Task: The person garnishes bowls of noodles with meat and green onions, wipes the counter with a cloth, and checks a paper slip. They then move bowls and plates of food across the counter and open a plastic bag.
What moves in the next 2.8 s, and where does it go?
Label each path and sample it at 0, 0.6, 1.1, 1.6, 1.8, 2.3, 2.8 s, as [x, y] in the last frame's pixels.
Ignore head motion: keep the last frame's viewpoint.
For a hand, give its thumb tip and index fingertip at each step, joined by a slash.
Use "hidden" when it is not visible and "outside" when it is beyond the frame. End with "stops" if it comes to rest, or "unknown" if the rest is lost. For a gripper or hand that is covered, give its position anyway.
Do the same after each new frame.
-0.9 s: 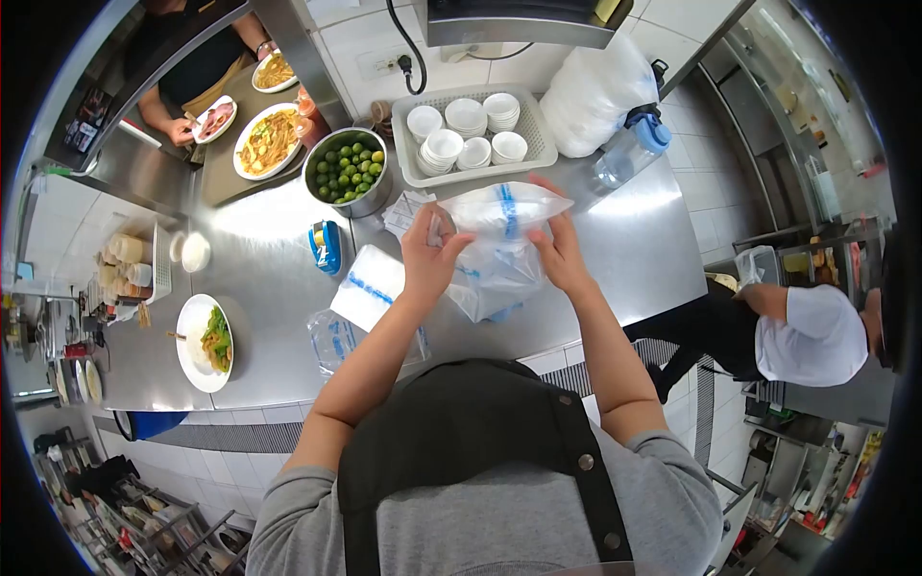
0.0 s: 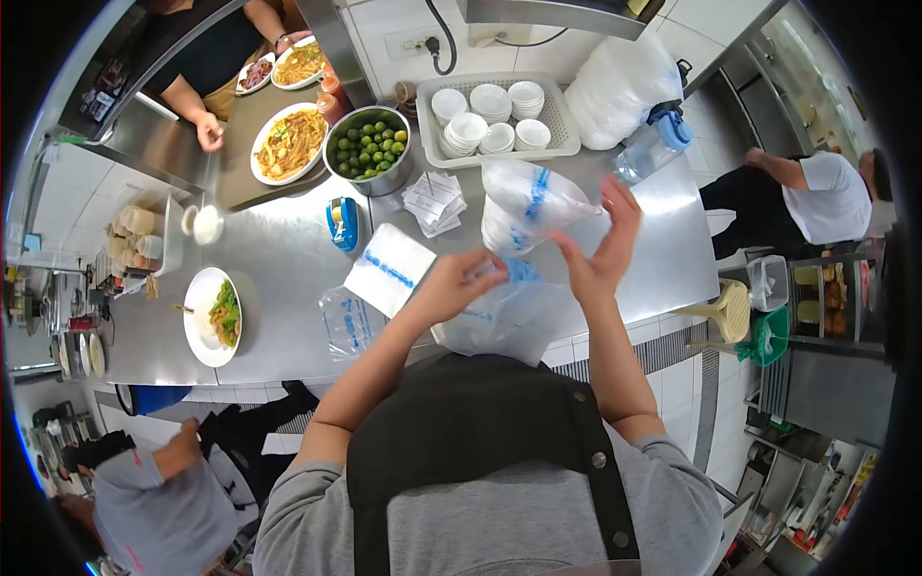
empty translucent plastic bag with blue print: [501, 312] [483, 313] [499, 283] [496, 276] [501, 291] [517, 293] [529, 251]
left hand: [499, 279]/[498, 270] [490, 285]/[474, 228] [456, 251]/[454, 241] [456, 227]/[460, 231] [461, 227]/[473, 246] [474, 230]/[489, 257] [503, 169]/[502, 174]
right hand: [554, 231]/[602, 189] [475, 259]/[485, 236] [551, 224]/[547, 214] [542, 236]/[545, 248] [543, 233]/[542, 247] [576, 246]/[578, 265] [586, 198]/[584, 202]

